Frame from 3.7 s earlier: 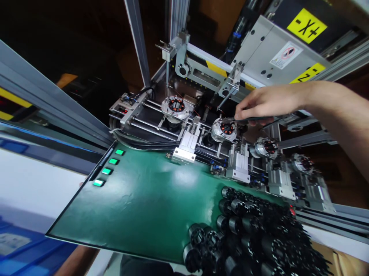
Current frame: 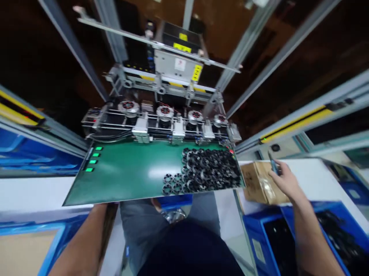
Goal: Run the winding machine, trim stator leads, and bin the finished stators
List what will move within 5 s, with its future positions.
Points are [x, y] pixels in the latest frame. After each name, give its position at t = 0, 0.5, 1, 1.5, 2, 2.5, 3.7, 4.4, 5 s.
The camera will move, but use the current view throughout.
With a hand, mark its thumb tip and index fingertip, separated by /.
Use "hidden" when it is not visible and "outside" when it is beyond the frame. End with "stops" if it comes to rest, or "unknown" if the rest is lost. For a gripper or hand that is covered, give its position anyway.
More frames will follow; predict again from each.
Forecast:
teal-handled wire cutters: [274, 164] [272, 177] [276, 180] stops
copper-wound stator: [129, 105] [129, 105] [129, 105] [128, 105] [125, 101] [136, 183] [135, 193] stops
copper-wound stator: [165, 110] [165, 110] [165, 110] [164, 111] [158, 109] [147, 182] [148, 192] stops
copper-wound stator: [195, 115] [195, 115] [195, 115] [195, 115] [195, 115] [195, 115] [197, 116] [196, 116] [170, 143]
copper-wound stator: [221, 119] [221, 119] [221, 119] [221, 119] [221, 119] [221, 119] [219, 119] [218, 120] [197, 130]
right hand: [269, 168]/[272, 161] [275, 181]/[277, 175] [231, 130]/[226, 119] [163, 122]/[166, 120] [154, 119]/[159, 120] [148, 190]/[149, 187] [219, 129]/[220, 129] [216, 129]/[217, 129] unknown

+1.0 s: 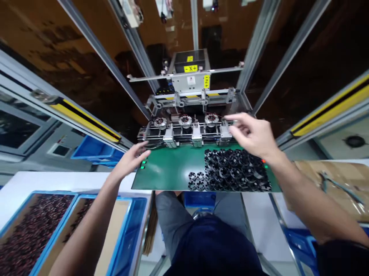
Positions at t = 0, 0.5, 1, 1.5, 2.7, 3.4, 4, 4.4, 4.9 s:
copper-wound stator: [160, 121] [159, 121] [156, 119] [168, 177] [167, 185] stops
copper-wound stator: [185, 120] [184, 120] [177, 120] [175, 178] [176, 185] stops
copper-wound stator: [212, 118] [212, 118] [212, 118] [212, 118] [214, 118] [212, 119] [189, 146] [166, 168] [170, 178]
copper-wound stator: [240, 116] [240, 116] [240, 116] [240, 116] [238, 117] [237, 118] [213, 132] [192, 144] [177, 176]
left hand: [151, 151]/[150, 143] [164, 124]/[159, 123] [159, 125]/[157, 123] [168, 183]/[168, 180] [219, 122]/[208, 120] [217, 124]/[210, 119] [193, 149]/[190, 150] [168, 170]/[166, 172] [171, 179]/[173, 176]
right hand: [229, 128]/[225, 119] [183, 129]/[186, 127] [174, 128]/[178, 128] [175, 183]/[177, 181] [239, 127]/[241, 127] [236, 127]/[238, 127] unknown

